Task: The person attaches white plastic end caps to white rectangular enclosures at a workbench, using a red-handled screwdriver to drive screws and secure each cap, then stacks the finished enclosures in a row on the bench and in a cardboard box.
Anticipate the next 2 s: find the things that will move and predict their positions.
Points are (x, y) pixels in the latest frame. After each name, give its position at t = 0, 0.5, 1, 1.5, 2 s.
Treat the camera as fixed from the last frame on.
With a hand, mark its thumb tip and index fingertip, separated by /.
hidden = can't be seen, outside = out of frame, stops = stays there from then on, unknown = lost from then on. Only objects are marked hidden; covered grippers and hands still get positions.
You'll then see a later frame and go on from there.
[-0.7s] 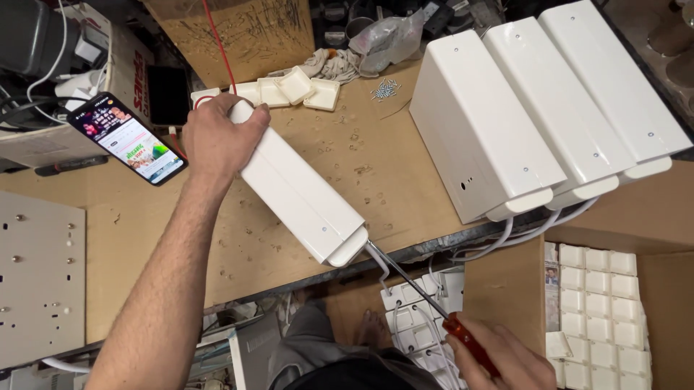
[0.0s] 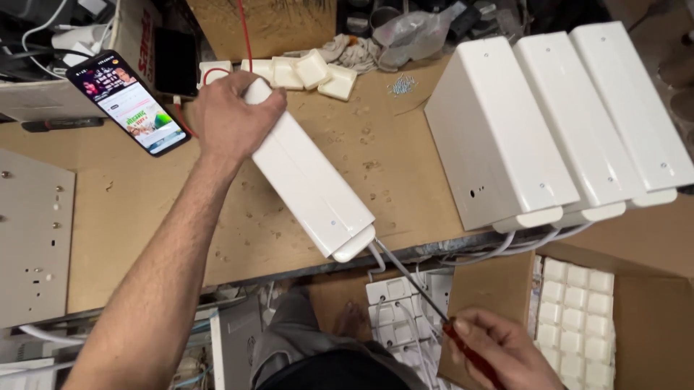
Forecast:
white rectangular enclosure: (309, 179) (309, 181) (309, 180) (310, 181) (335, 192)
red-handled screwdriver: (439, 313) (441, 315) (448, 313) (421, 239) (411, 245)
left hand: (280, 97)/(260, 88) (278, 93)/(258, 85) (273, 96)/(258, 86) (265, 99)/(256, 87) (281, 108)/(309, 99)
right hand: (463, 334)/(458, 329) (463, 337)/(461, 331) (467, 319)/(464, 325) (428, 265)/(437, 251) (349, 270)/(409, 242)

